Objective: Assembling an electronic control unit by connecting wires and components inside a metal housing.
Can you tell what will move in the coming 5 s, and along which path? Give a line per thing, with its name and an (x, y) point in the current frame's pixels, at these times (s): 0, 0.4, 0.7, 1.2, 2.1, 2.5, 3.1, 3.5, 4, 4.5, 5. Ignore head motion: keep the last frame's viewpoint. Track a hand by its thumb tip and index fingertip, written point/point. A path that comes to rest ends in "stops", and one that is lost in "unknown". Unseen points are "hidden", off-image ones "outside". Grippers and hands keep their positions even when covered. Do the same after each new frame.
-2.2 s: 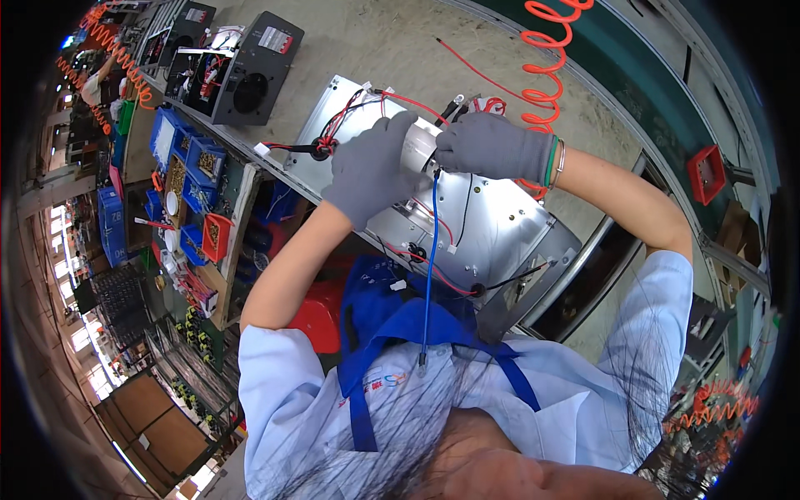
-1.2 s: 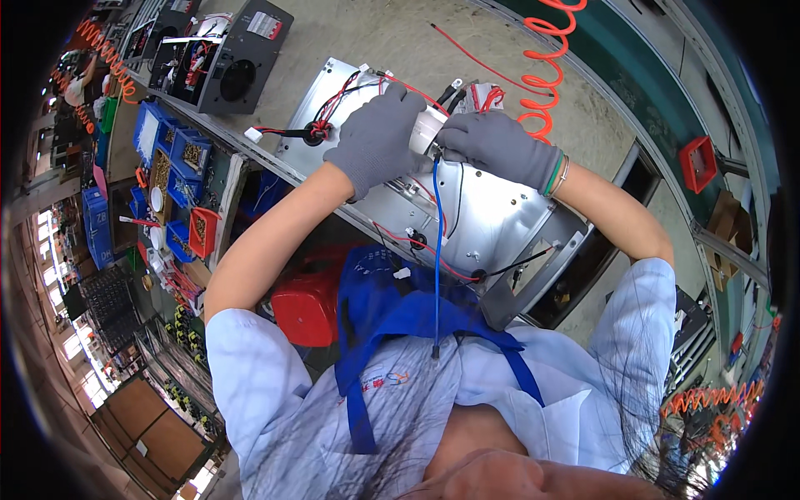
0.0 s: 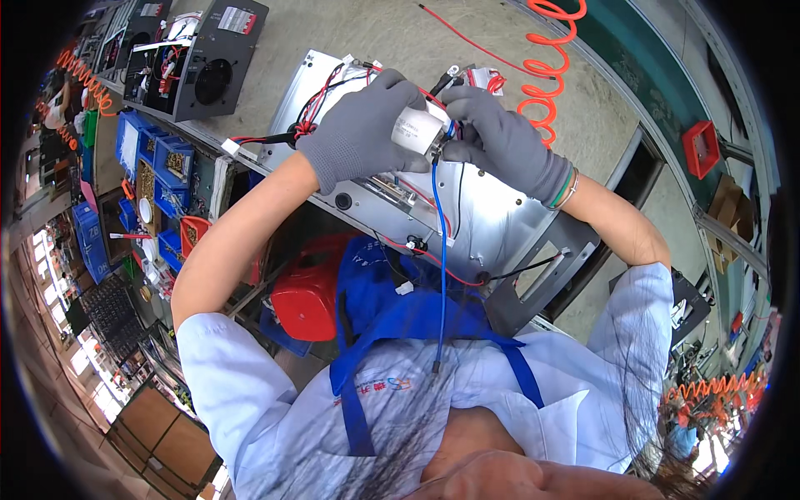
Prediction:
long blue wire: (444, 256) (444, 256) (444, 256) (444, 256) (444, 256) (444, 256) (470, 323) (479, 322) hidden hidden hidden
left hand: (417, 162)/(416, 110) (412, 161)/(437, 106) (399, 156)/(453, 136) (412, 164)/(457, 139) (410, 162)/(442, 139) (410, 162)/(440, 139) (408, 159)/(448, 141) (425, 110)/(445, 134) (445, 104)/(460, 127) (455, 118)/(469, 129) (445, 124)/(457, 127)
right hand: (449, 153)/(448, 115) (448, 153)/(462, 130) (452, 151)/(476, 109) (457, 157)/(498, 110) (478, 133)/(493, 132) (487, 107)/(492, 96) (435, 169)/(447, 154) (438, 170)/(445, 149) (441, 166)/(451, 146) (447, 168)/(456, 151) (438, 163)/(441, 153)

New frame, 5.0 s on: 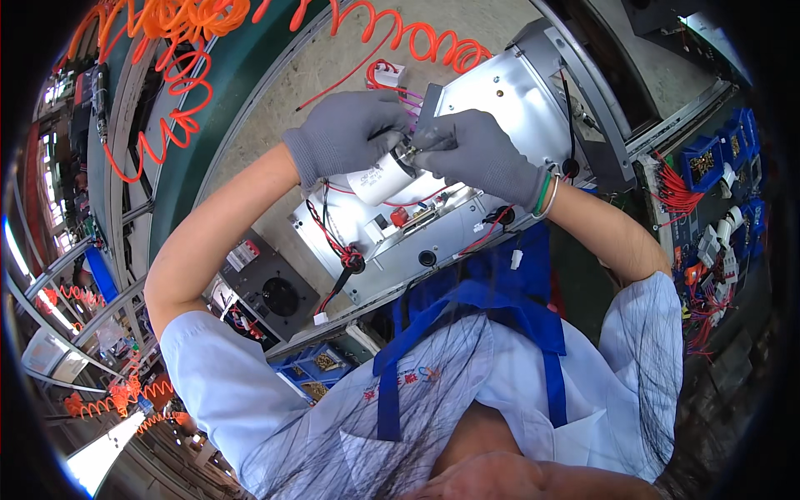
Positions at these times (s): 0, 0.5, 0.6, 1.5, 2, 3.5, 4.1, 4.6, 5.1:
left hand: (391, 139)/(398, 129) (390, 136)/(396, 127) (389, 137)/(395, 128) (404, 194)/(408, 132) (410, 190)/(407, 140) (415, 189)/(415, 106) (406, 185)/(417, 104) (406, 189)/(426, 110) (402, 192)/(422, 122)
right hand: (425, 161)/(420, 153) (427, 158)/(424, 148) (425, 158)/(424, 149) (416, 160)/(424, 157) (417, 154)/(428, 154) (415, 146)/(429, 159) (428, 152)/(437, 160) (437, 162)/(442, 157) (419, 151)/(441, 152)

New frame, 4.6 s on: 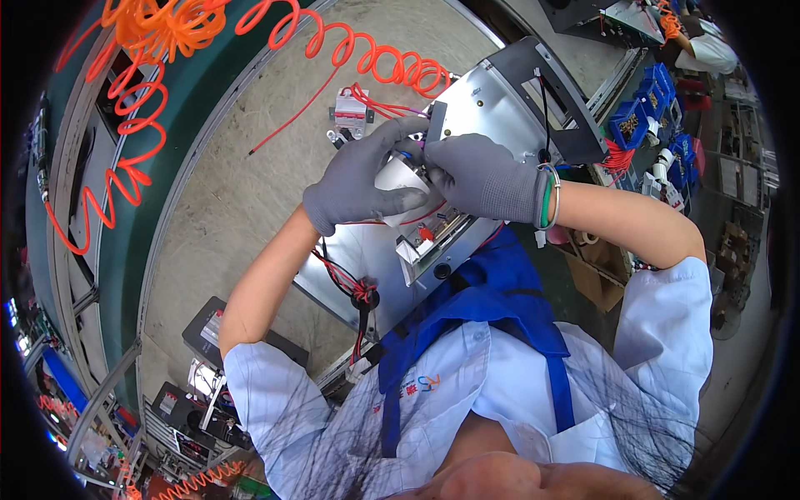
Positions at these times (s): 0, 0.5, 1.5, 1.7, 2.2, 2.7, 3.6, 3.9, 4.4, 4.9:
left hand: (424, 203)/(423, 124) (420, 207)/(420, 137) (422, 202)/(418, 130) (431, 205)/(434, 135) (444, 170)/(430, 109) (444, 165)/(423, 103) (417, 126)/(396, 97) (410, 125)/(392, 103) (406, 119)/(392, 104) (397, 101)/(388, 90)
right hand: (437, 175)/(438, 169) (422, 165)/(435, 165) (419, 161)/(434, 180) (441, 151)/(421, 149) (459, 131)/(449, 128) (431, 128)/(417, 123) (391, 115)/(383, 118) (415, 109)/(406, 118) (425, 105)/(416, 117) (420, 109)/(419, 119)

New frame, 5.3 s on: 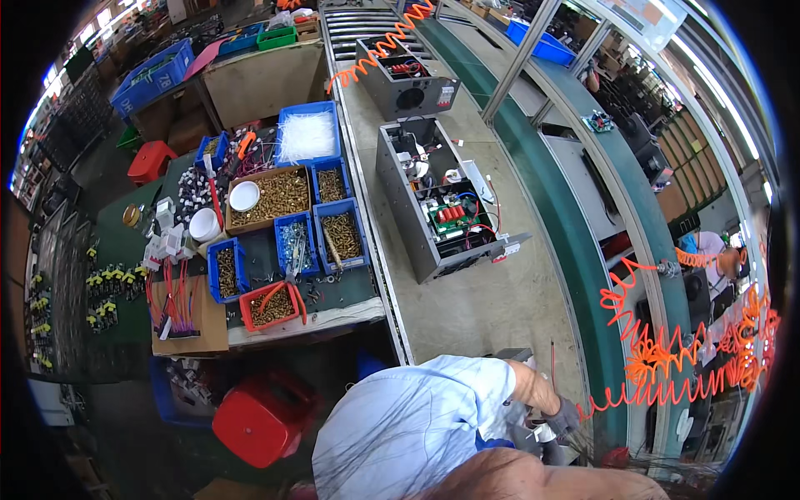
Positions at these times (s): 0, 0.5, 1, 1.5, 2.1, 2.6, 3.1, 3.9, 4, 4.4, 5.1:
left hand: (562, 435)/(564, 432) (558, 435)/(562, 431) (556, 434)/(559, 431) (556, 436)/(558, 432) (554, 432)/(556, 430) (554, 431)/(556, 427) (552, 429)/(555, 425) (557, 417)/(556, 414) (563, 414)/(562, 412) (568, 407)/(566, 403) (558, 422)/(562, 416)
right hand: (548, 438)/(540, 438) (548, 441)/(542, 438) (549, 436)/(541, 437) (547, 439)/(540, 437) (544, 439)/(538, 435) (547, 435)/(538, 434) (545, 435)/(538, 431) (595, 462)/(590, 457) (575, 464)/(573, 461) (510, 458)/(525, 456) outside

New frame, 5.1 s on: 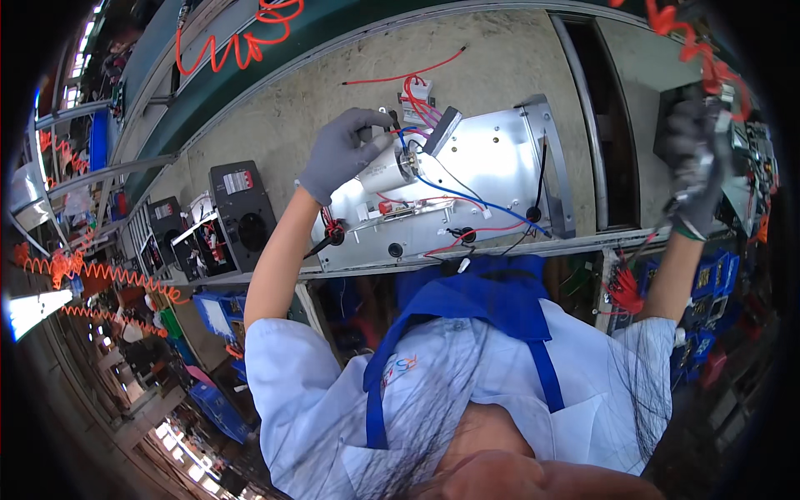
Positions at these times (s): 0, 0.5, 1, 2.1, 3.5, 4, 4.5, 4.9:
pneumatic screwdriver: (712, 144) (551, 107) (537, 115) (565, 130) hidden hidden hidden hidden
metal ratchet wrench: (264, 317) (264, 317) (264, 317) (264, 317) (264, 317) (264, 317) (288, 281) (412, 222)
left hand: (388, 141)/(388, 126) (414, 191)/(416, 151) (410, 187)/(415, 151) (423, 160)/(420, 147) (283, 322)/(274, 326) (270, 335)/(265, 338) (259, 303)/(246, 279) (353, 211)/(372, 203)
right hand: (713, 134)/(695, 108) (565, 75)/(582, 53) (536, 86)/(568, 69) (549, 133)/(556, 120) (289, 369)/(278, 360) (298, 346)/(291, 334) (299, 325)/(290, 306) (423, 261)/(414, 231)

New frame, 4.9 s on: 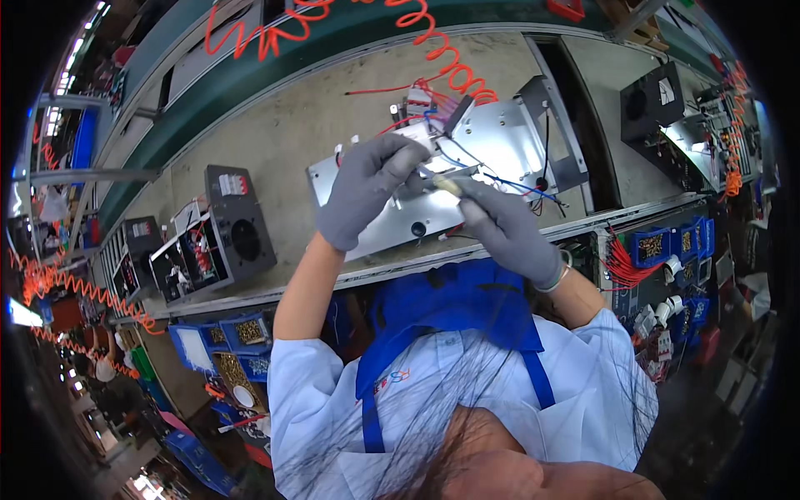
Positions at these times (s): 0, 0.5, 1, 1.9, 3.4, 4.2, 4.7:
metal ratchet wrench: (444, 184) (458, 157) (465, 153) (462, 129) (462, 134) (461, 154) (456, 164)
left hand: (407, 149)/(415, 154) (443, 130)/(445, 131) (453, 119)/(452, 130) (449, 112)/(447, 120) (447, 119)/(445, 125) (445, 120)/(442, 123) (449, 121)/(448, 127)
right hand: (469, 204)/(455, 180) (472, 156)/(474, 152) (435, 142)/(452, 157) (428, 117)/(452, 161) (436, 129)/(438, 143) (423, 86)/(443, 146) (413, 120)/(449, 172)

